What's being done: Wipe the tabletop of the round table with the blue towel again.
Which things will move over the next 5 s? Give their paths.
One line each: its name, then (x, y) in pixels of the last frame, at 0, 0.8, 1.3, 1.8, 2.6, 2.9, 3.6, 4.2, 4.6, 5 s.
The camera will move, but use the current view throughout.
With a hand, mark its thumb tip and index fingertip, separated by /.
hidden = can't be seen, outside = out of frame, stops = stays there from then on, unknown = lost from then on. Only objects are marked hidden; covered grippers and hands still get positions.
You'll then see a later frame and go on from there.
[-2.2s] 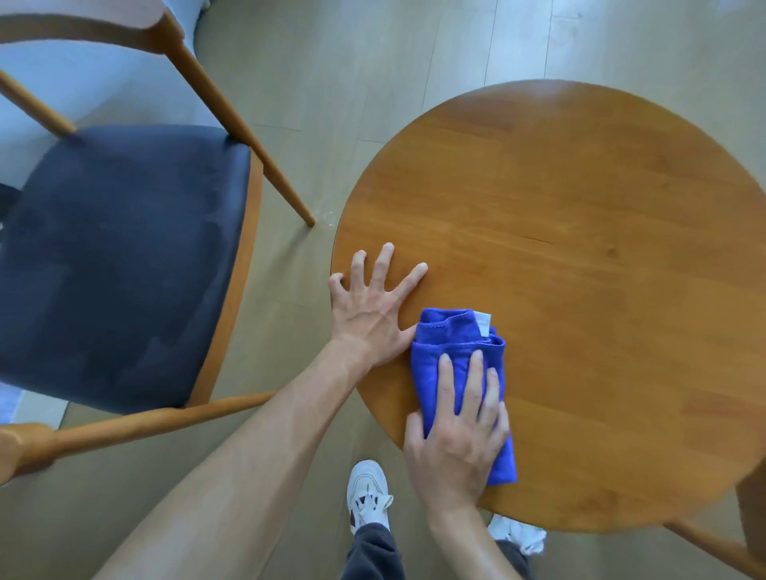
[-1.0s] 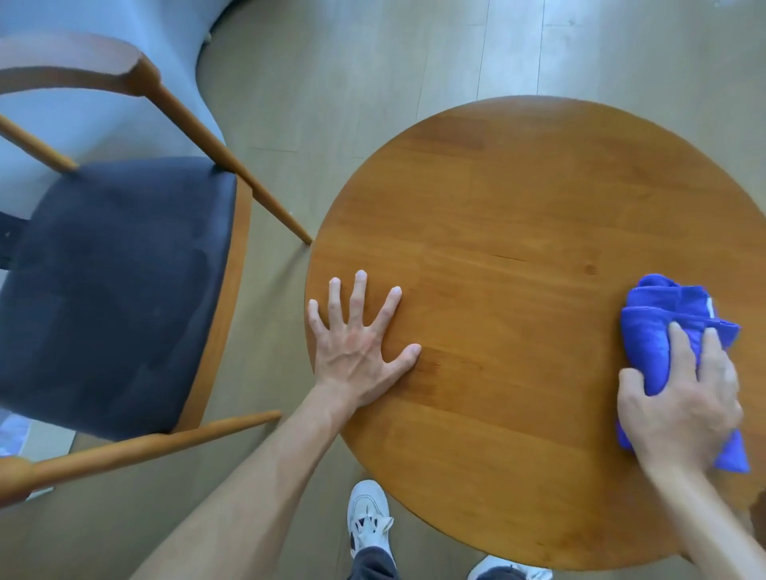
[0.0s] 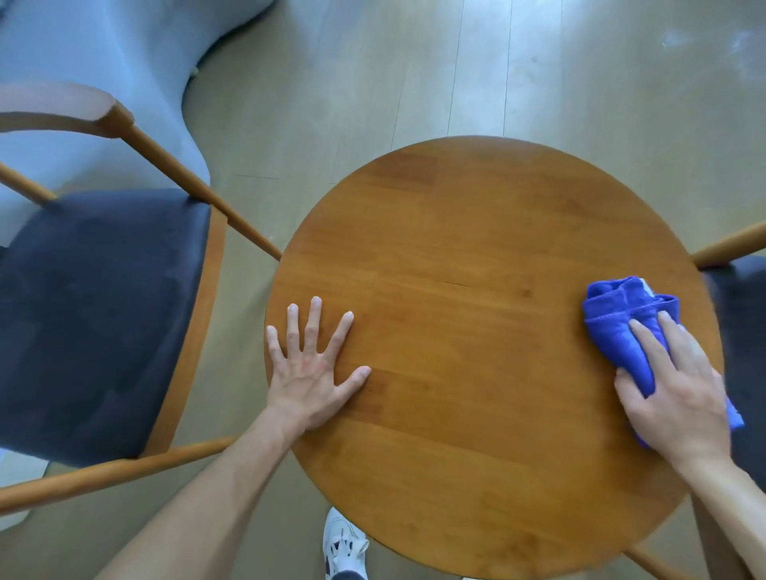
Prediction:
blue towel: (652, 354) (360, 458) (570, 351) (592, 196) (416, 452) (413, 298) (355, 216) (357, 455) (511, 523) (667, 371)
left hand: (364, 366)/(343, 310) (342, 345)/(345, 314) (384, 359)/(344, 318) (392, 352)/(342, 324) (320, 353)/(342, 325) (321, 322)/(335, 297) (311, 351)/(312, 326) (262, 383)/(266, 379) (380, 406)/(363, 375) (425, 392)/(409, 352)
right hand: (626, 367)/(638, 327) (345, 512)/(336, 461) (557, 391)/(553, 335) (563, 206)/(583, 166) (428, 483)/(393, 466) (437, 331)/(396, 298) (351, 247)/(336, 207) (363, 513)/(328, 478) (534, 565)/(493, 540) (671, 418)/(651, 361)

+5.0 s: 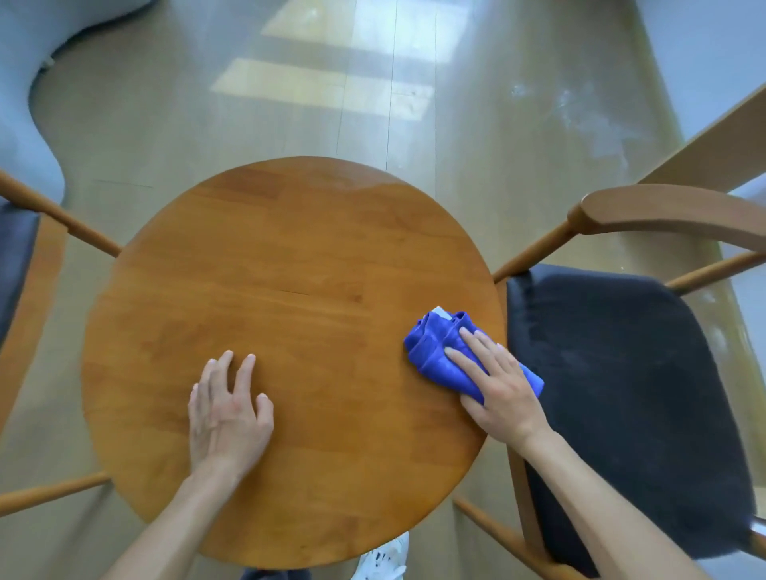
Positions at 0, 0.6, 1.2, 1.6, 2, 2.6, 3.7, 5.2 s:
blue towel: (464, 359) (361, 280) (264, 369) (202, 345) hidden hidden hidden hidden
left hand: (259, 397)/(246, 360) (235, 361)/(234, 344) (251, 357)/(226, 362) (163, 307)/(150, 278) unknown
right hand: (469, 397)/(452, 351) (330, 304)/(348, 263) (256, 382)/(255, 332) (287, 333)/(290, 257) unknown

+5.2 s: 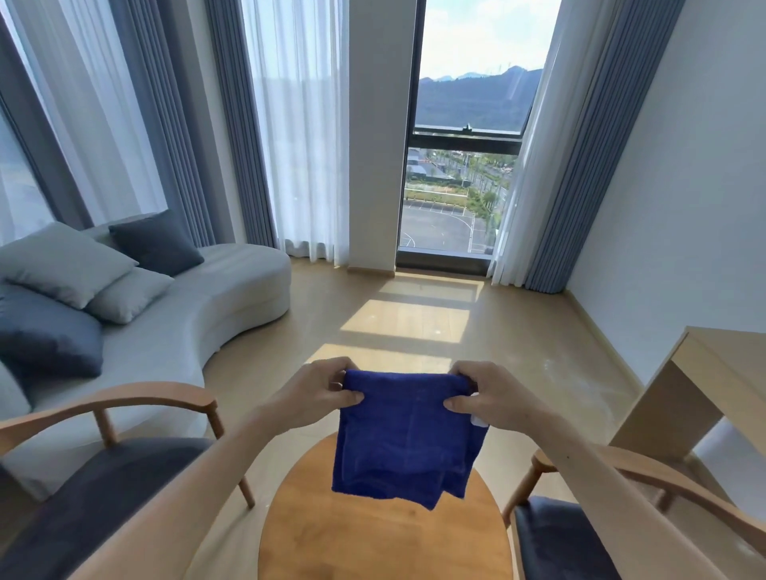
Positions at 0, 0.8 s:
blue towel: (407, 434) (388, 506)
left hand: (358, 393)/(361, 388) (351, 507)/(360, 498)
right hand: (447, 396)/(443, 393) (419, 505)/(412, 502)

